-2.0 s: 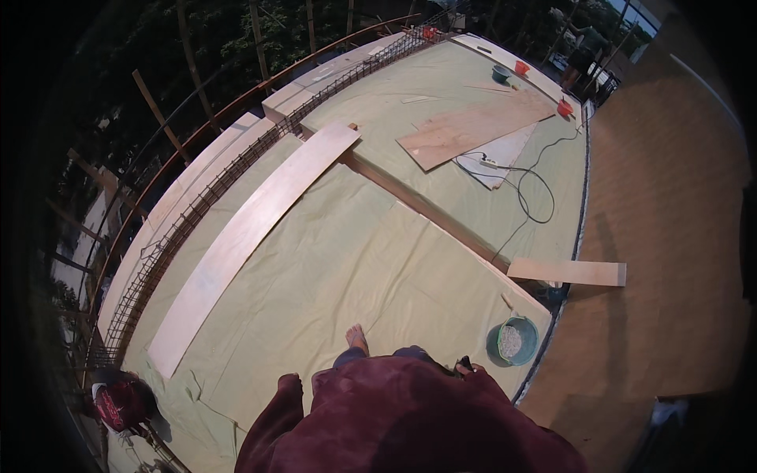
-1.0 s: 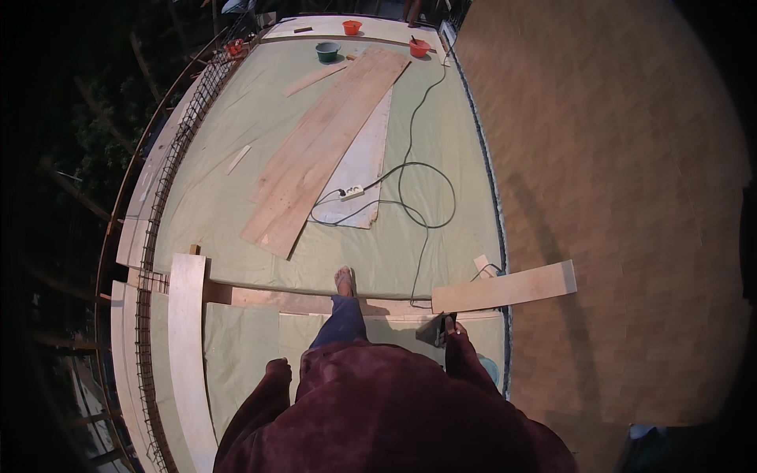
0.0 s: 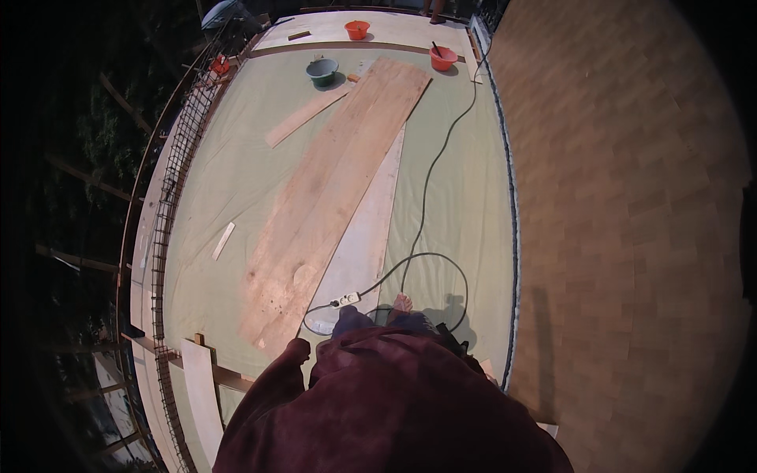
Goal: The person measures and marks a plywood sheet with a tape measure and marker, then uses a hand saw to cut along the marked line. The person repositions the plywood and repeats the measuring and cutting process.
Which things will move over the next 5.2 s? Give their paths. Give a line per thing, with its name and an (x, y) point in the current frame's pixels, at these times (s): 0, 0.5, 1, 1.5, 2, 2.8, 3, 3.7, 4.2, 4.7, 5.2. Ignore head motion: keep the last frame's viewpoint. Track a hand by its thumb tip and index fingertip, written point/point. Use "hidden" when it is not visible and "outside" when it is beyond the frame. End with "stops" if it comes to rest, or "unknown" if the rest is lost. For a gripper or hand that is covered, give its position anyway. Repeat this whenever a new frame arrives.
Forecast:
hand saw with blue blade: (448, 337) (488, 212) (481, 160) (474, 124) (491, 67) (467, 36) (464, 18) outside outside (451, 18) (455, 44)
red marker pen: hidden hidden hidden hidden hidden hidden hidden outside outside (438, 13) (440, 38)
left hand: (305, 357)/(302, 355) (327, 260)/(326, 265) (326, 135)/(328, 139) (365, 130)/(362, 135) (384, 77)/(383, 80) (381, 33)/(382, 36) (382, 12)/(381, 15) outside outside/(428, 0) (430, 1)/(430, 3) (458, 40)/(466, 41)
right hand: (461, 338)/(455, 349) (483, 207)/(487, 217) (469, 173)/(470, 185) (484, 115)/(485, 126) (488, 64)/(490, 71) (465, 34)/(467, 39) (454, 17)/(458, 21) outside outside (429, 7)/(436, 10) (434, 35)/(437, 35)

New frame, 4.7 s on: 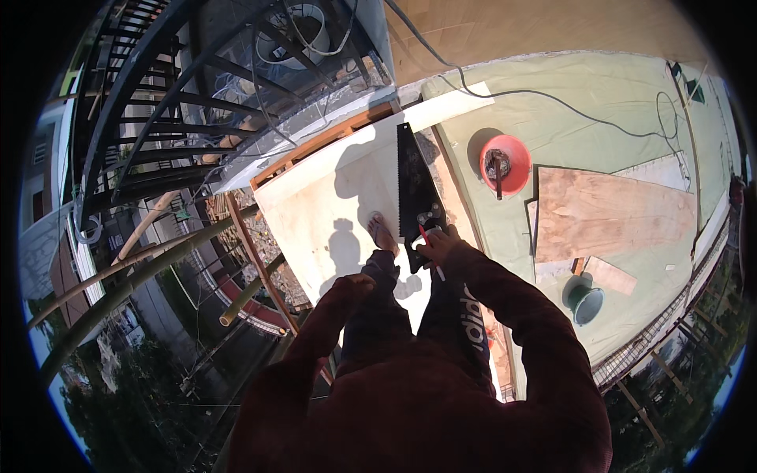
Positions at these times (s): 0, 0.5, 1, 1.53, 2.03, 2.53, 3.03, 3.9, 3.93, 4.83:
hand saw with blue blade: (416, 195) (401, 164) (406, 159) (404, 158) (402, 157) (403, 156) (403, 156) (406, 154) stops
red marker pen: (425, 236) (416, 202) (428, 202) (424, 202) (421, 203) (422, 202) (423, 202) (412, 123) (412, 123) (432, 146)
left hand: (370, 287)/(371, 283) (378, 162)/(370, 144) (399, 142)/(389, 120) (400, 146)/(395, 121) stops
right hand: (426, 269)/(419, 250) (425, 214)/(418, 207) (432, 210)/(427, 207) (431, 212)/(422, 205) (426, 210)/(421, 205) (427, 209)/(422, 205) (426, 210)/(421, 204) (406, 119)/(408, 116) (407, 119)/(408, 116) (425, 146)/(428, 146)

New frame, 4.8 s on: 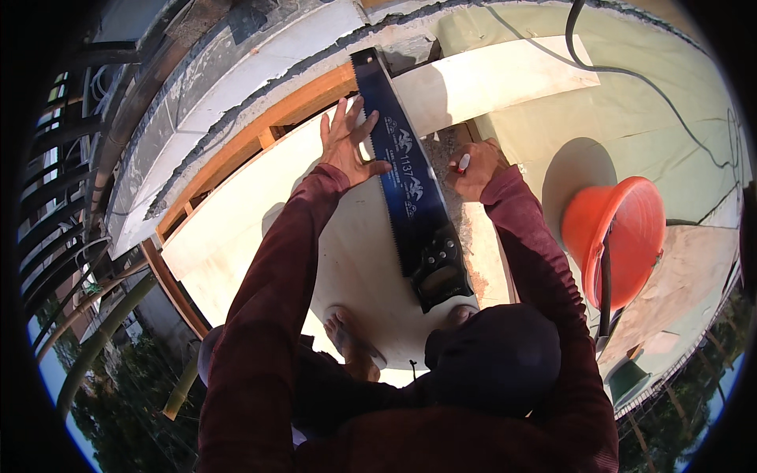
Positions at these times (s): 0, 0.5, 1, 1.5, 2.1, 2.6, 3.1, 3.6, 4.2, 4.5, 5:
hand saw with blue blade: (408, 177) (403, 192) (416, 214) (416, 214) (416, 214) (416, 214) (416, 214) (408, 194) (409, 183) (464, 232) outside
red marker pen: (460, 163) (496, 245) (499, 204) (462, 235) (533, 231) (512, 212) (636, 245) (609, 225) stops
small white marker cap: hidden hidden hidden hidden (471, 146) (481, 194) (638, 244) hidden hidden hidden hidden
long pale plywood strip: (343, 130) (343, 130) (343, 130) (343, 130) (343, 130) (343, 130) (343, 130) (338, 126) (344, 120) (347, 122) (391, 156)
left hand: (386, 171)/(377, 113) (376, 156)/(369, 106) (407, 173)/(407, 149) (481, 223)/(490, 203) (457, 128)/(471, 111) (468, 188)/(487, 173) (427, 131)/(450, 111) (314, 184)/(291, 119) (319, 183)/(297, 117) (329, 180)/(310, 122) (355, 180)/(345, 147)
right hand: (447, 169)/(453, 167) (494, 245)/(489, 233) (488, 221)/(493, 236) (452, 272)/(462, 276) (543, 301)/(557, 288) (524, 290)/(533, 276) (632, 277)/(642, 265) (445, 267)/(466, 243) (454, 260)/(467, 240) (517, 314)/(538, 284) outside

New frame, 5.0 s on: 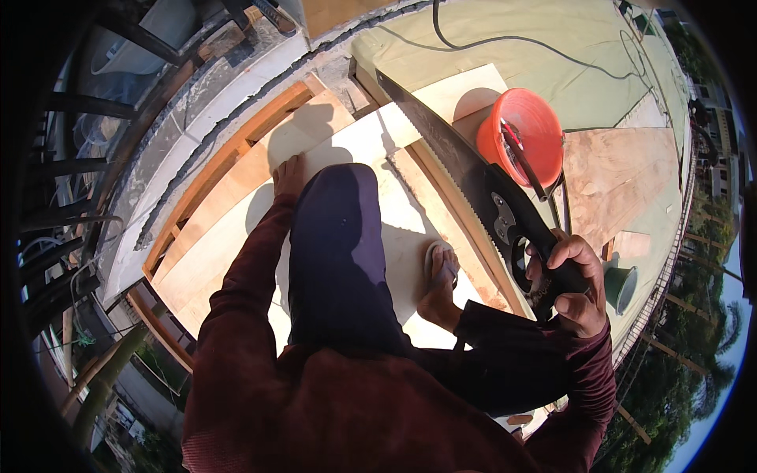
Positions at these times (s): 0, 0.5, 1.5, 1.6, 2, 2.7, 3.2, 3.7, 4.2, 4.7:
hand saw with blue blade: (473, 183) (402, 184) (428, 165) (427, 167) (425, 167) (419, 156) (417, 146) (407, 133) (403, 127) (414, 144)
long pale plywood strip: (337, 151) (327, 155) (367, 133) (367, 136) (365, 139) (363, 143) (366, 143) (286, 183) stops
left hand: (313, 175)/(301, 152) (300, 172)/(276, 157) (362, 120)/(355, 120) (362, 124)/(355, 125) (363, 125)/(352, 126) (364, 125)/(352, 127) (365, 126)/(353, 128) (365, 123)/(352, 130) (353, 110)/(340, 100) (357, 111)/(341, 99)
right hand: (557, 303)/(553, 258) (473, 277)/(504, 230) (463, 246)/(474, 214) (464, 248)/(474, 216) (463, 256)/(472, 220) (460, 244)/(468, 204) (459, 226)/(463, 189) (453, 212)/(457, 178) (449, 209)/(455, 173) (461, 221)/(462, 186)

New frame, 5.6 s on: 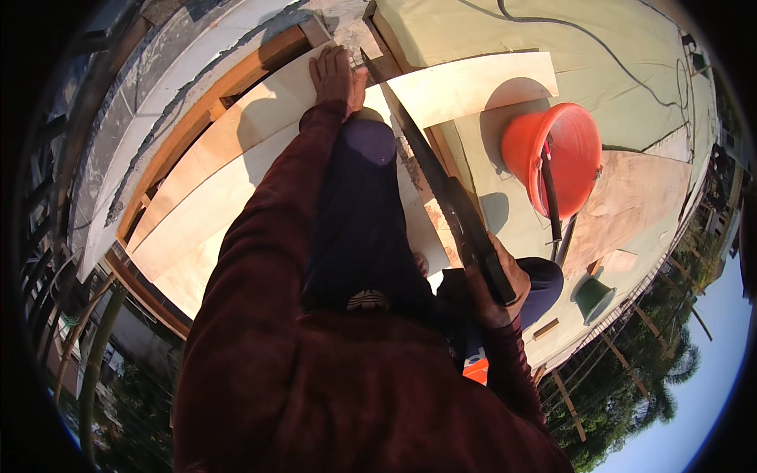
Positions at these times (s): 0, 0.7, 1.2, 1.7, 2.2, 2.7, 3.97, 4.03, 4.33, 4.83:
hand saw with blue blade: (444, 183) (436, 163) (441, 167) (459, 172) (468, 186) (459, 212) (593, 296) (592, 288) (585, 250) (587, 233)
long pale plywood strip: (267, 151) (268, 153) (270, 148) (268, 152) (274, 150) (264, 152) (329, 160) stops
short pale plywood offcut: hidden hidden hidden hidden hidden (476, 89) (457, 87) (460, 86) (478, 68) (505, 84)
left hand: (367, 70)/(350, 51) (368, 70)/(350, 51) (368, 67)/(348, 49) (367, 67)/(348, 50) (370, 67)/(349, 48) (369, 69)/(349, 51) (384, 85)/(361, 76) (384, 82)/(360, 72) (406, 41)/(384, 41) (317, 108)/(322, 70)
right hand: (469, 261)/(483, 224) (465, 250)/(476, 215) (460, 251)/(470, 215) (464, 256)/(471, 220) (469, 266)/(479, 227) (470, 273)/(475, 240) (548, 303)/(564, 291) (548, 293)/(561, 281) (528, 250)/(544, 240) (512, 246)/(541, 231)

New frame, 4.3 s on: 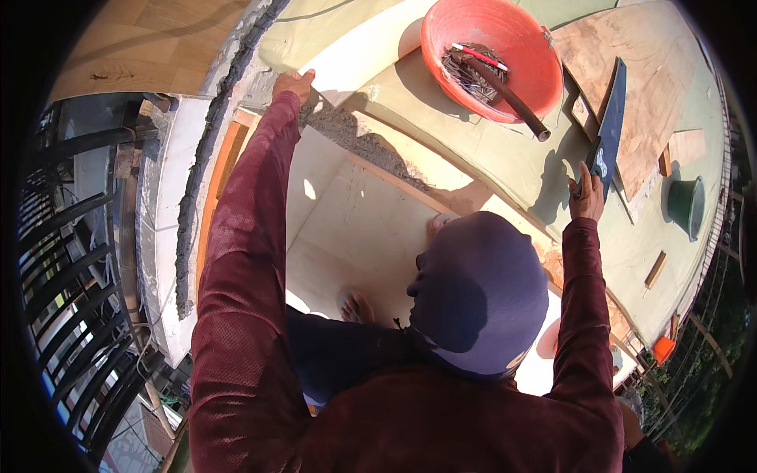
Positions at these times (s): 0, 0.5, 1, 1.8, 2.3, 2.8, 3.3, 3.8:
hand saw with blue blade: (608, 132) (597, 112) (556, 112) stops
long pale plywood strip: (305, 183) (305, 183) (264, 238) (228, 230) (208, 220) (202, 232) (202, 227) (206, 240)
short pale plywood offcut: (364, 50) (382, 41) stops
left hand: (315, 75)/(303, 88) (277, 168)/(268, 140) (292, 266)/(261, 222) (255, 249)/(232, 213) (231, 235)/(213, 199) (228, 243)/(210, 205) (230, 237)/(212, 200) (233, 236)/(217, 198)
right hand: (574, 184)/(581, 163) (557, 192)/(575, 155) (449, 212)/(438, 192) (410, 195)/(400, 183) (422, 193)/(415, 182) (486, 194)/(486, 184) (524, 212)/(524, 200) (286, 106)/(288, 90)

